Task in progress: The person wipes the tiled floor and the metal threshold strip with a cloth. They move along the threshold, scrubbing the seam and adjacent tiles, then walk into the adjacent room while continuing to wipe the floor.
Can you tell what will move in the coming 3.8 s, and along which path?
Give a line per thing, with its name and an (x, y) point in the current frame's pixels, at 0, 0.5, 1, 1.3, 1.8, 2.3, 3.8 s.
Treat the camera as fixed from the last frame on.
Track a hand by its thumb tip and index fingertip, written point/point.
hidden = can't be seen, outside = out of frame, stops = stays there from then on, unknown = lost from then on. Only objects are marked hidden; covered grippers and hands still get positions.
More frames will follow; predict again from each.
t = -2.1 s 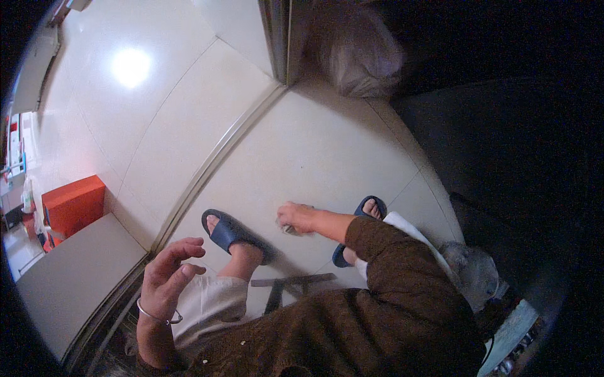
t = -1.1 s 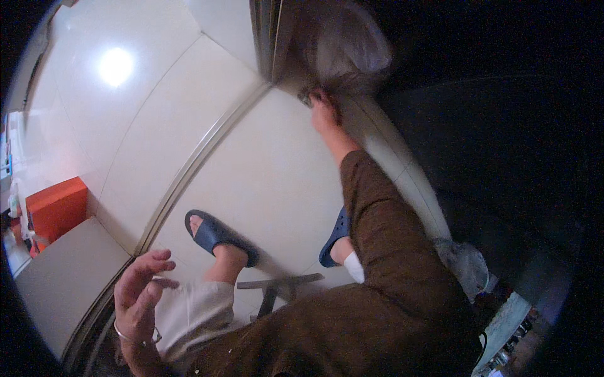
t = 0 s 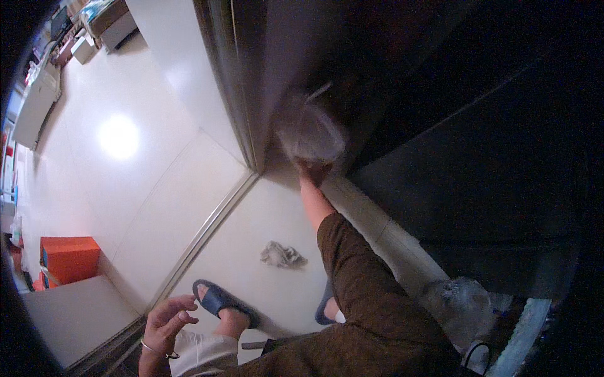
gray cleaning cloth: (282, 255) (282, 255) (282, 255) (282, 255) (274, 249) (274, 147) (287, 123)
translucent plastic bag with container inside: (312, 130) (317, 123) (311, 118) (323, 117) (328, 125) stops
left hand: (184, 313)/(189, 302) (183, 317)/(187, 303) (181, 313)/(185, 300) (184, 306)/(188, 294) (183, 311)/(186, 300) (178, 300)/(180, 292) (187, 288)/(188, 283)
right hand: (291, 157)/(324, 154) (304, 148)/(336, 138) (289, 142)/(288, 139) (298, 134)/(300, 125) (273, 257)/(266, 247) (265, 139)/(271, 129) (263, 112)/(271, 102)

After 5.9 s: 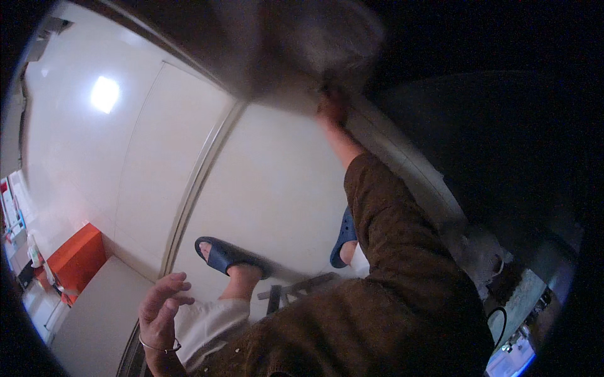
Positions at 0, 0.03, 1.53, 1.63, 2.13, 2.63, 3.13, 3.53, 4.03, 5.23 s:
gray cleaning cloth: (329, 92) (318, 97) hidden hidden (288, 157) (303, 120) (308, 187) (313, 277) outside (219, 321)
left hand: (176, 301)/(179, 281) (177, 302)/(181, 281) (178, 279)/(180, 267) (174, 278)/(178, 267) (181, 292)/(183, 275) (189, 332)/(188, 312) (281, 364)/(278, 355) (263, 369)/(251, 362) outside (223, 325)/(216, 319)
right hand: (314, 104)/(316, 100) (306, 110)/(307, 107) (248, 73)/(245, 66) (247, 75)/(244, 69) (286, 189)/(284, 191) (300, 129)/(299, 118) (292, 263)/(288, 258) (297, 278)/(288, 260) outside/(149, 368) (297, 345)/(289, 328)

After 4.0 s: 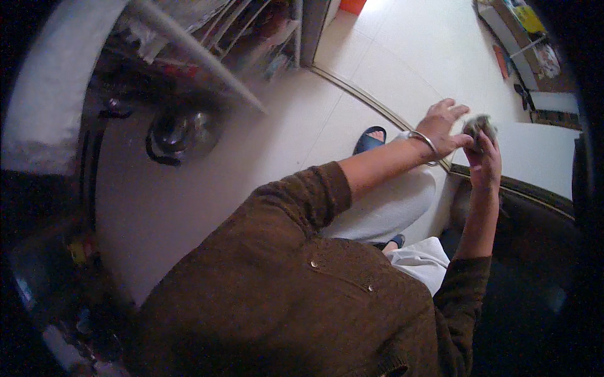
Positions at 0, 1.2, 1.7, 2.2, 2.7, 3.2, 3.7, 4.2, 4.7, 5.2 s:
gray cleaning cloth: (479, 132) (292, 136) (393, 103) (402, 159) (394, 163) (424, 38) outside outside hidden hidden
left hand: (467, 140)/(464, 110) (297, 139)/(298, 130) (433, 105)/(429, 103) (432, 146)/(424, 143) (435, 137)/(430, 137) outside/(461, 4) outside unknown
right hand: (482, 132)/(478, 123) (441, 216)/(440, 208) (441, 214)/(444, 203) (434, 200)/(432, 194) (452, 211)/(447, 208) (525, 129)/(522, 126) (509, 12)/(507, 14) outside unknown

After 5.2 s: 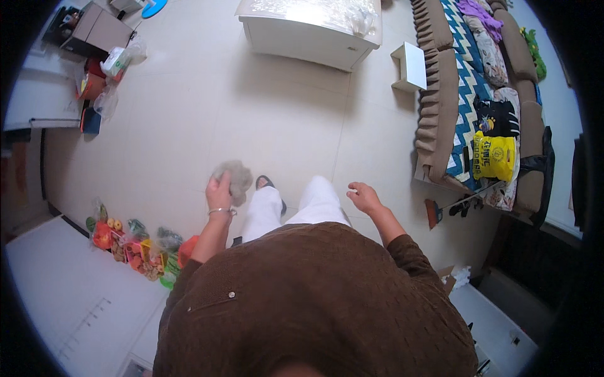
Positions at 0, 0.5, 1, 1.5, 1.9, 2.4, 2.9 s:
gray cleaning cloth: (234, 180) (308, 89) (316, 59) stops
left hand: (227, 172)/(229, 168) (281, 73)/(276, 73) (216, 112)/(216, 116) (185, 105)/(184, 109) (176, 187)/(176, 191) (190, 193)/(191, 197) (194, 96)/(195, 100)
right hand: (348, 194)/(350, 188) (366, 153)/(366, 150) (368, 117)/(370, 118) (335, 92)/(337, 94) (340, 50)/(341, 53) (332, 39)/(334, 41) (317, 45)/(320, 47)

